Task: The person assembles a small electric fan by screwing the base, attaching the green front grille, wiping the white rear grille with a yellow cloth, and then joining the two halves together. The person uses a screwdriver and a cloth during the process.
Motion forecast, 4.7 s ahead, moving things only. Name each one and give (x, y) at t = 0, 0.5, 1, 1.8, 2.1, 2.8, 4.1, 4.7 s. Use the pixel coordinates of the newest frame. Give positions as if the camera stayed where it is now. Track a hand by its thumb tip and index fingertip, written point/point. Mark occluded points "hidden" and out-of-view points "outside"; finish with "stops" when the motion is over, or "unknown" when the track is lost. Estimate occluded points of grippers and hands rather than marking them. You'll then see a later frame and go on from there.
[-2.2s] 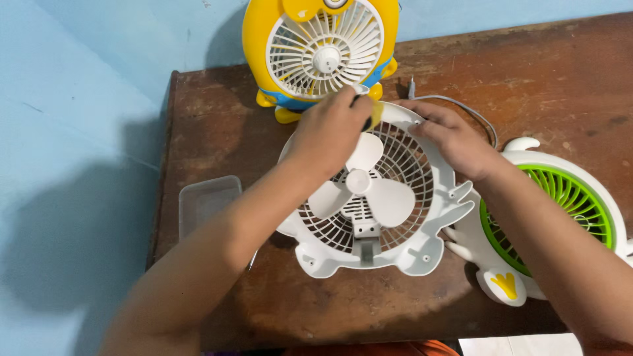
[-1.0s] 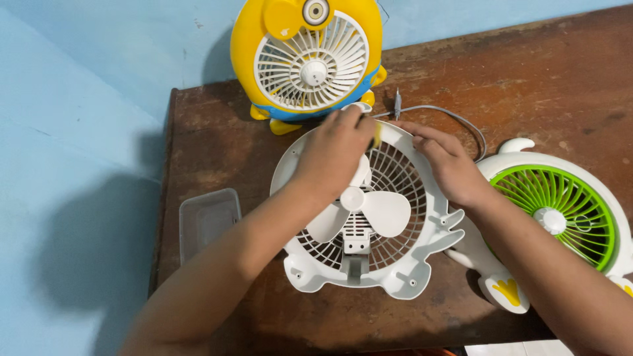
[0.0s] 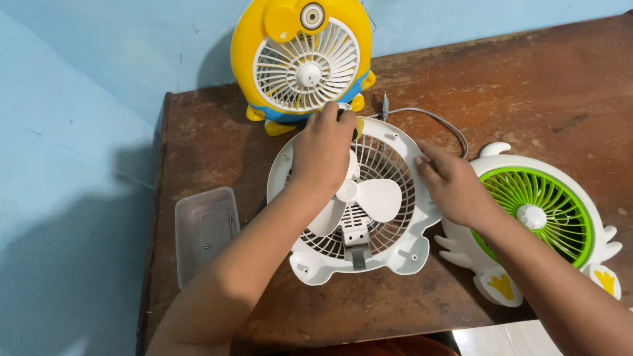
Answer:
yellow and black cleaning cloth: (354, 127) (355, 126) (360, 125) (348, 111) (355, 123) (377, 136) (347, 129) (393, 148)
left hand: (340, 137)/(345, 126) (344, 132)/(346, 122) (360, 140)/(357, 117) (347, 136)/(349, 127) (346, 136)/(351, 117) (365, 146)/(377, 128) (335, 142)/(341, 131) (389, 161)/(394, 135)
right hand: (419, 165)/(420, 146) (418, 164)/(416, 145) (421, 171)/(418, 151) (433, 194)/(432, 167) (508, 177)/(520, 147) (415, 162)/(408, 128) (416, 169)/(410, 140) (413, 164)/(410, 136)

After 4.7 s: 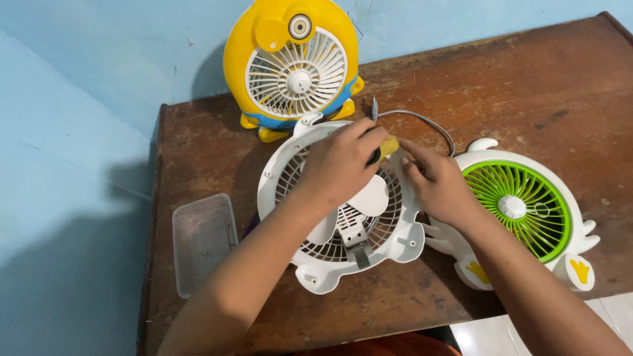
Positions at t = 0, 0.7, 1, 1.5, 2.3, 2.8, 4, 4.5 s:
yellow and black cleaning cloth: (384, 149) (383, 150) (382, 145) (381, 144) (393, 172) (389, 165) (379, 149) (385, 156)
left hand: (380, 161)/(384, 136) (376, 160)/(381, 137) (377, 163)/(378, 138) (367, 154)/(374, 139) (377, 181)/(398, 163) (370, 177)/(387, 160) (365, 153)/(377, 139) (391, 159)/(380, 149)
right hand: (404, 164)/(400, 138) (445, 309)/(426, 312) (454, 194)/(447, 200) (411, 179)/(415, 166) (417, 163)/(398, 156) (418, 168)/(406, 161) (419, 172)/(410, 157) (412, 169)/(400, 153)

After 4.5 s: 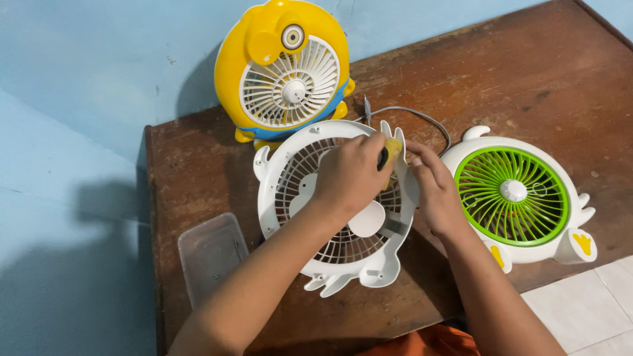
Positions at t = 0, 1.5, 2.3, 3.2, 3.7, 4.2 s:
yellow and black cleaning cloth: (389, 153) (412, 186) (408, 183) (417, 206) (405, 185) (406, 202)
left hand: (396, 156)/(383, 147) (398, 193)/(416, 181) (397, 200)/(405, 171) (413, 219)/(415, 198) (401, 194)/(406, 171) (402, 214)/(401, 195)
right hand: (415, 163)/(400, 148) (433, 163)/(402, 149) (434, 159)/(396, 145) (450, 168)/(410, 148) (438, 153)/(411, 148) (420, 165)/(401, 151)

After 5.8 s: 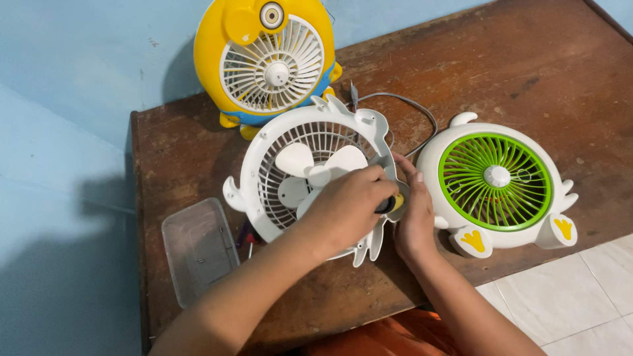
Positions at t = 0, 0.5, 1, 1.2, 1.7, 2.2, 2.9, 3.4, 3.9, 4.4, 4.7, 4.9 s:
white fan rear grille housing with blades: (316, 181) (311, 193) (312, 198) (315, 201) (316, 205) (317, 200) (314, 199) (314, 200) (311, 193) stops
yellow and black cleaning cloth: (393, 203) (386, 180) (402, 195) (396, 205) (395, 219) (392, 217) (391, 209) (395, 214) (378, 189) (370, 208) (372, 201) (376, 193)
left hand: (378, 214)/(392, 198) (368, 183)/(377, 175) (391, 207)/(399, 181) (387, 204)/(407, 195) (378, 227)/(390, 218) (385, 228)/(391, 213) (372, 218)/(391, 202) (373, 220)/(393, 204) (382, 200)/(379, 177) (382, 205)/(369, 182) (372, 204)/(366, 181) (384, 192)/(369, 167)
right hand: (421, 171)/(391, 155) (417, 174)/(384, 162) (419, 171)/(380, 156) (423, 173)/(382, 157) (429, 170)/(384, 160) (434, 168)/(399, 168) (418, 191)/(397, 166) (421, 190)/(398, 168) (424, 175)/(396, 157) (406, 165)/(391, 153) (412, 175)/(394, 164) (400, 195)/(390, 175)

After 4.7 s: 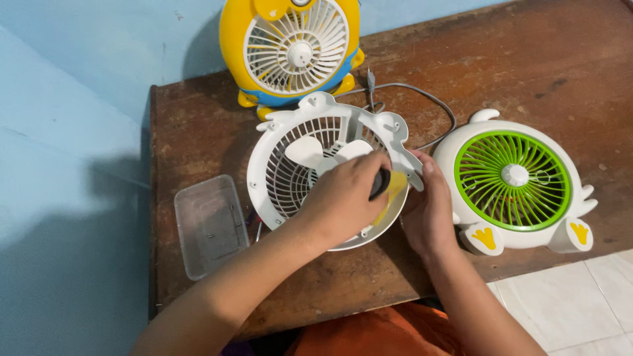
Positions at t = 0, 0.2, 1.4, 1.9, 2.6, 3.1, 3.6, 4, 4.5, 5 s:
yellow and black cleaning cloth: (388, 190) (393, 182) (413, 172) (405, 192) (354, 212) (373, 213) (386, 217) (386, 215) (352, 245) (344, 253)
left hand: (387, 193)/(383, 169) (400, 181)/(388, 155) (402, 166)/(412, 161) (394, 185)/(406, 184) (363, 215)/(352, 192) (384, 209)/(376, 187) (386, 227)/(379, 214) (378, 223)/(374, 216) (346, 250)/(355, 242) (334, 265)/(346, 244)
right hand: (429, 169)/(410, 157) (414, 188)/(406, 168) (424, 150)/(412, 134) (423, 151)/(412, 135) (425, 180)/(417, 174) (402, 201)/(394, 180) (410, 192)/(391, 174) (411, 189)/(393, 169) (410, 183)/(391, 169) (415, 164)/(396, 168)

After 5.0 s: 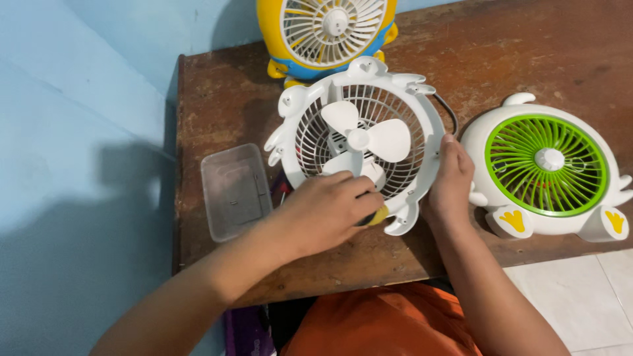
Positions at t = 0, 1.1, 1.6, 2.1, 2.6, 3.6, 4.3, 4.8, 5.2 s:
yellow and black cleaning cloth: (375, 216) (391, 210) (359, 177) (381, 222) (369, 226) (332, 206) (311, 218) (302, 196) (310, 146)
left hand: (363, 227)/(378, 206) (370, 213)/(399, 207) (366, 183)/(362, 166) (365, 229)/(382, 208) (347, 231)/(370, 218) (317, 206)/(340, 195) (297, 216)/(322, 211) (286, 197)/(314, 186) (305, 156)/(310, 133)
right hand: (450, 135)/(429, 140) (436, 181)/(421, 182) (431, 180)/(414, 179) (436, 179)/(429, 165) (418, 186)/(413, 162) (420, 180)/(410, 167) (400, 195)/(416, 157) (430, 189)/(420, 164) (410, 157)/(410, 139)

